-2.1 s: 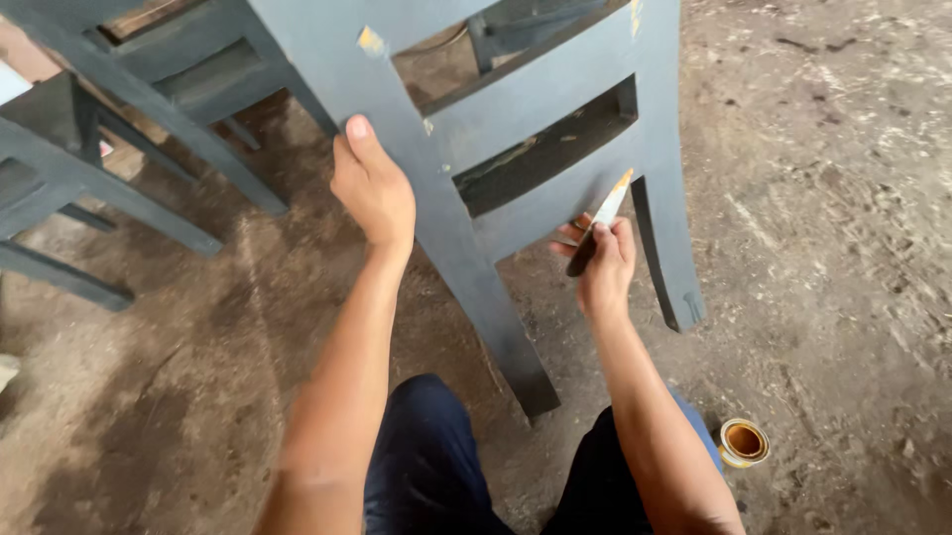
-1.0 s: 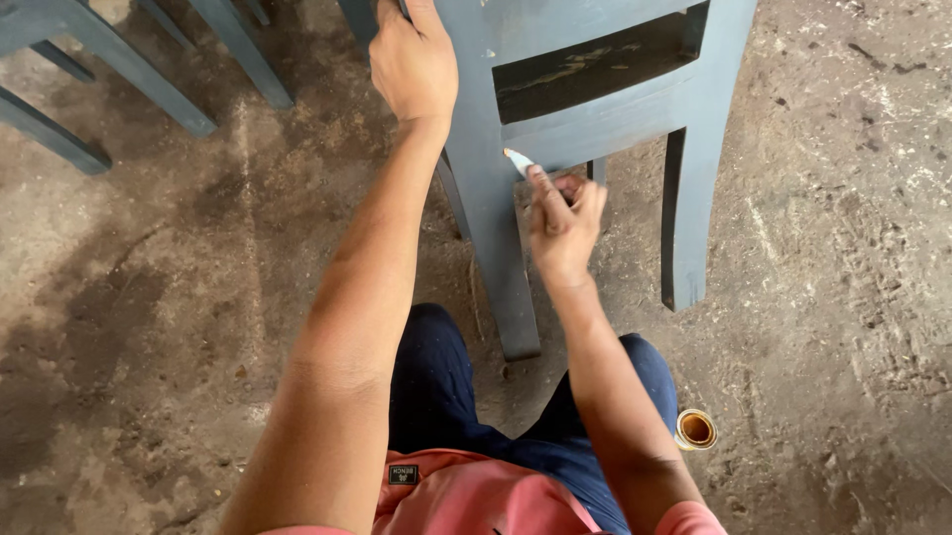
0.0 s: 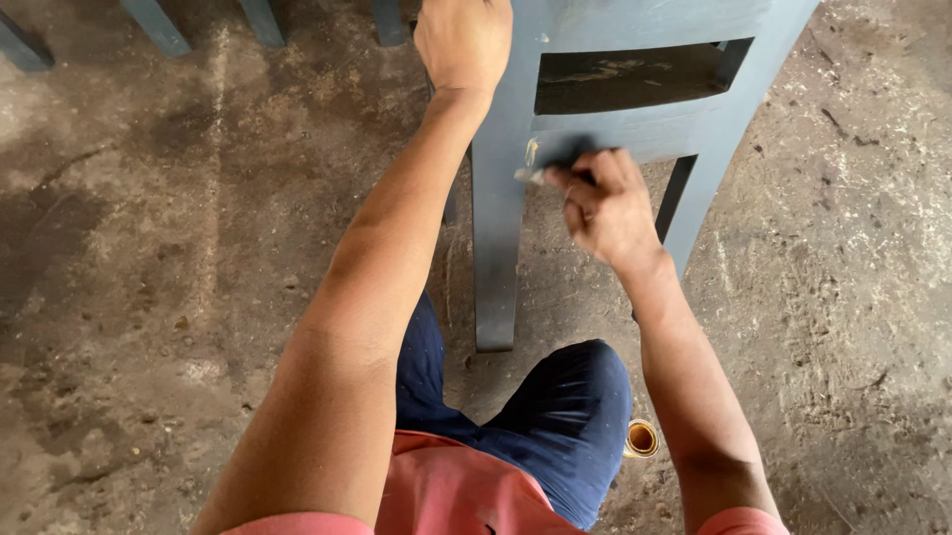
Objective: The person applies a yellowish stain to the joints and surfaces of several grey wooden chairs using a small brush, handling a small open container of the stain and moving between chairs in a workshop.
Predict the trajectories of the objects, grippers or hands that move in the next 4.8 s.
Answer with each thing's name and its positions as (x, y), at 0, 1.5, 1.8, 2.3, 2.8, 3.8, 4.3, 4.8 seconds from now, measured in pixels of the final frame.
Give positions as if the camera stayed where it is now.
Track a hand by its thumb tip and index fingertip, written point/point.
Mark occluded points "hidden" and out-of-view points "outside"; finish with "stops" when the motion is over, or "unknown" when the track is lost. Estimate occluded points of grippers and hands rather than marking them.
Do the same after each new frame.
grey wooden chair with filler patches: (617, 97) (622, 117) (622, 119) (621, 121) (623, 117) (633, 95) (617, 93) (616, 98)
small putty knife: (547, 177) (622, 159) (606, 168) (617, 159) (604, 165) (675, 144) (690, 103) (679, 133)
left hand: outside/(480, 9) outside outside outside outside outside outside outside
right hand: (580, 194)/(552, 175) (602, 193)/(624, 158) (585, 202)/(606, 173) (590, 175)/(620, 158) (578, 190)/(606, 164) (682, 182)/(683, 150) (714, 113)/(713, 107) (697, 146)/(689, 124)

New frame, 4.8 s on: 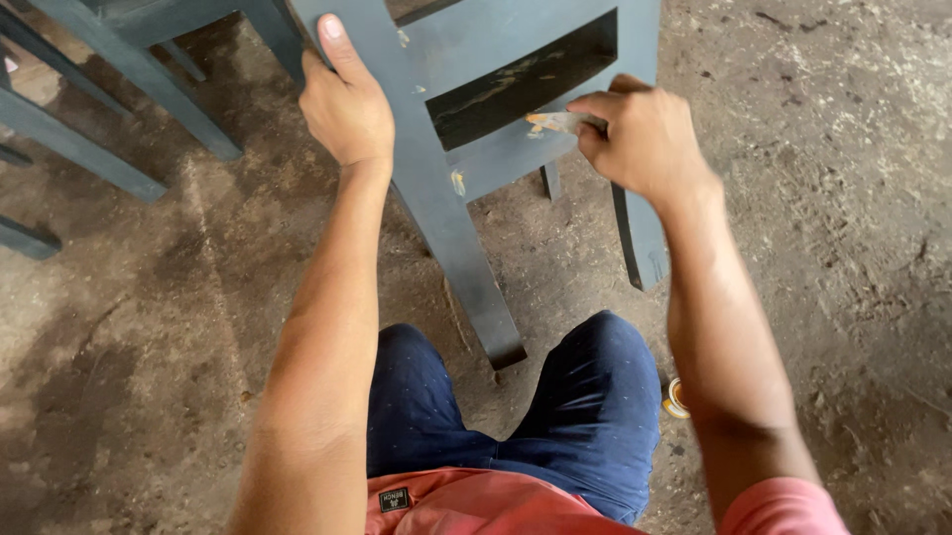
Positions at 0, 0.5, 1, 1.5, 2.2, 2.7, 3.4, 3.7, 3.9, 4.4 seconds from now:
grey wooden chair with filler patches: (506, 111) (523, 108) (521, 109) (521, 115) (514, 120) (501, 139) (550, 168) (573, 181) (570, 174) (479, 49)
small putty knife: (570, 122) (550, 161) (541, 154) (535, 157) (586, 100) (630, 153) (698, 415) (709, 432) (716, 444) (776, 426)
small open can of yellow stain: (677, 397) (677, 397) (677, 397) (677, 397) (677, 397) (677, 397) (677, 397) (709, 446) (723, 457) (762, 463)
left hand: (332, 28)/(343, 48) (333, 26)/(356, 52) (336, 26)/(356, 52) (336, 28)/(358, 53) (333, 38)/(349, 59) (314, 56)/(323, 61) unknown
right hand: (589, 127)/(575, 111) (556, 191)/(557, 159) (541, 183)/(548, 148) (534, 195)/(540, 159) (643, 108)/(608, 97) (653, 179)/(634, 151) (689, 418)/(711, 421) (660, 445)/(707, 450) (683, 449)/(723, 465) (722, 452)/(781, 461)

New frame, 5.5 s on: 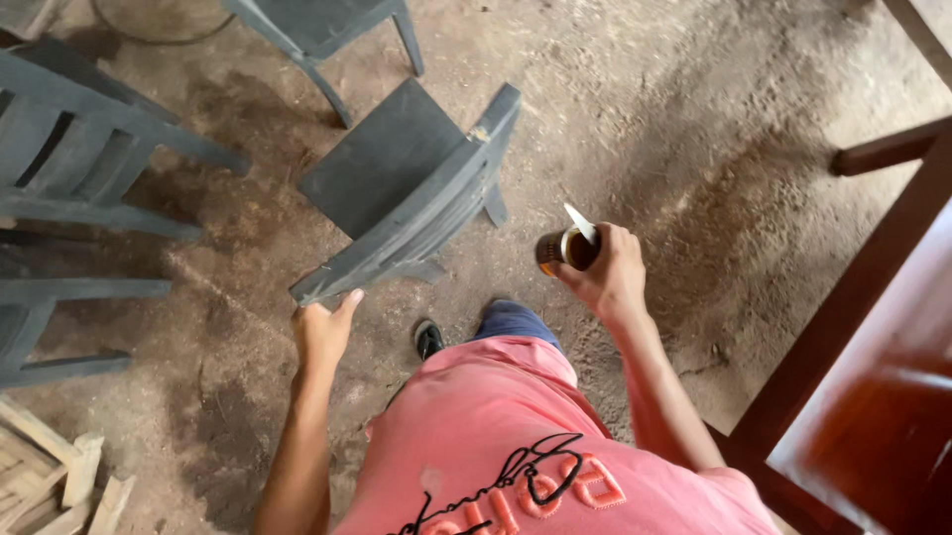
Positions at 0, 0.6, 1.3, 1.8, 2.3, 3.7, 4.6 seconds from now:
grey wooden chair with filler patches: (409, 193) (367, 230) (367, 230) (367, 230) (367, 230) (481, 153) (719, 193)
small putty knife: (582, 224) (518, 232) (252, 289) (458, 145) (377, 222) (189, 222) (252, 171)
small open can of yellow stain: (567, 250) hidden outside outside outside (252, 277) (316, 220)
left hand: (358, 294)/(326, 275) (359, 314)/(317, 283) (321, 315)/(266, 279) (294, 296)/(245, 246) (333, 347)/(344, 272) (303, 311)/(267, 266) (345, 253)/(306, 209)
right hand: (558, 269)/(595, 236) (491, 288)/(515, 233) (275, 334)/(246, 268) (463, 175)/(463, 162) (373, 246)/(382, 244) (596, 118)/(542, 131) outside/(901, 140)

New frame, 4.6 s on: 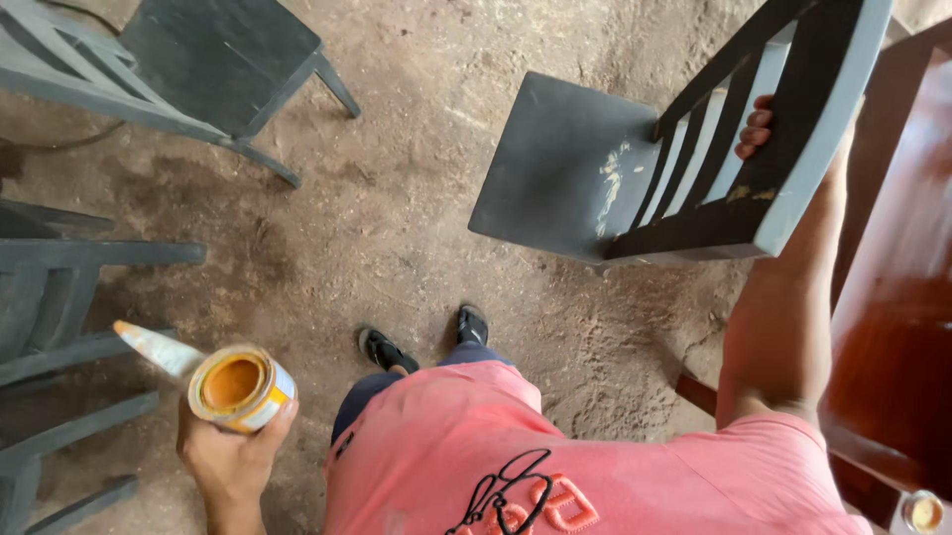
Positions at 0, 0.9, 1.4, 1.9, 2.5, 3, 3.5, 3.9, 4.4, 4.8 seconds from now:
grey wooden chair with filler patches: (640, 178) outside stops
small putty knife: (167, 354) (243, 267) (66, 325) outside outside (119, 1) outside outside outside outside
small open can of yellow stain: (241, 389) (305, 314) (139, 375) (70, 276) (54, 126) outside (2, 122) outside outside outside
left hand: (291, 392)/(237, 365) (338, 340)/(285, 302) (189, 399)/(90, 359) (111, 294)/(19, 256) (91, 149)/(7, 107) outside (33, 133)/outside (6, 123)/outside (8, 131)/outside (12, 132)/outside
right hand: (823, 85)/(767, 104) (572, 216)/(576, 198) (142, 335)/(148, 300) (20, 236)/(35, 238) outside (127, 8)/outside outside outside outside outside

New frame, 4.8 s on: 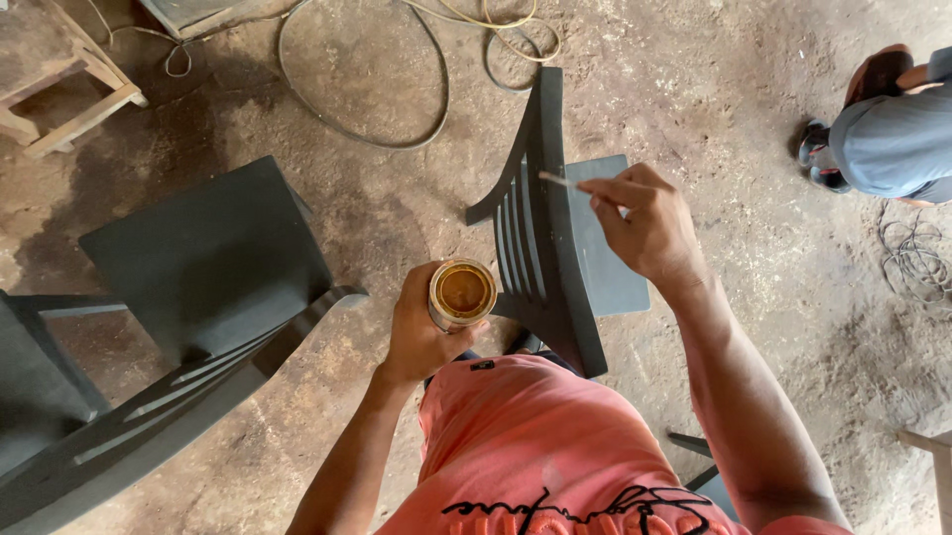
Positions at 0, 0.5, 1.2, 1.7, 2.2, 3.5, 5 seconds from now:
small putty knife: (570, 184) (593, 134) (570, 140) (582, 166) (773, 317) (734, 354) (681, 356)
small open can of yellow stain: (461, 294) (457, 297) (449, 302) (450, 300) (452, 287) (585, 195) (572, 220)
grey wooden slat-back chair: (562, 238) (562, 238) (562, 238) (562, 238) (562, 238) (585, 228) (582, 259)
left hand: (482, 319)/(450, 266) (477, 322)/(446, 268) (472, 326)/(440, 272) (475, 325)/(442, 272) (499, 318)/(467, 261) (630, 231)/(646, 180) (622, 251)/(652, 195)
right hand: (600, 193)/(589, 177) (611, 152)/(598, 132) (592, 146)/(576, 135) (608, 160)/(590, 154) (701, 318)/(694, 302) (642, 343)/(633, 336) (632, 363)/(625, 365)

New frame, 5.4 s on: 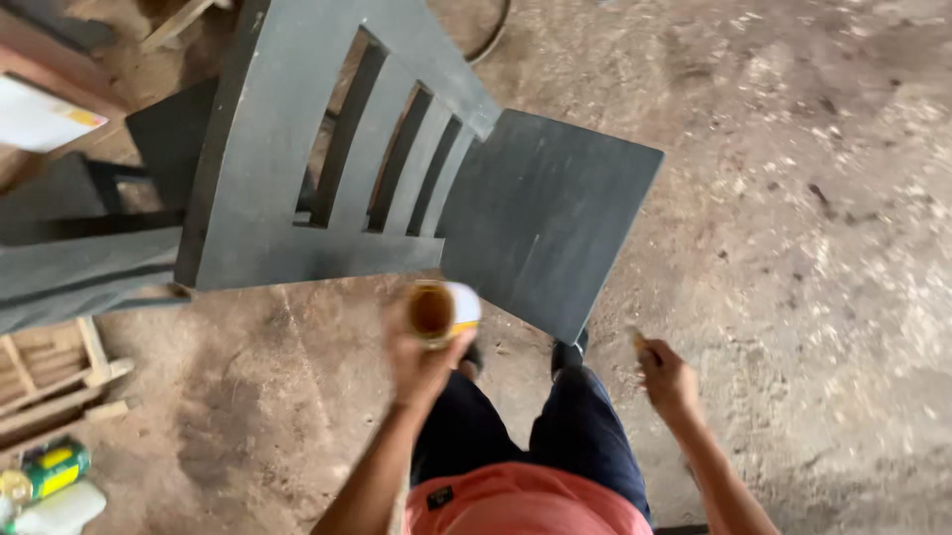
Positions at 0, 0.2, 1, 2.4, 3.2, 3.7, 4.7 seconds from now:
small putty knife: (641, 346) (680, 285) (541, 221) (480, 279) (480, 279) (522, 218) (312, 177)
small open can of yellow stain: (440, 311) (530, 277) (528, 228) stops
left hand: (471, 324)/(427, 285) (551, 288)/(512, 264) (482, 266)/(473, 257) (403, 456)/(417, 448) (359, 349)/(356, 315) (253, 95)/(197, 62) (219, 92)/(194, 73)
right hand: (640, 349)/(637, 343) (682, 312)/(677, 307) (579, 228)/(588, 228) (650, 461)/(652, 440) (537, 374)/(542, 348) (535, 224)/(539, 215) (354, 192)/(332, 170)

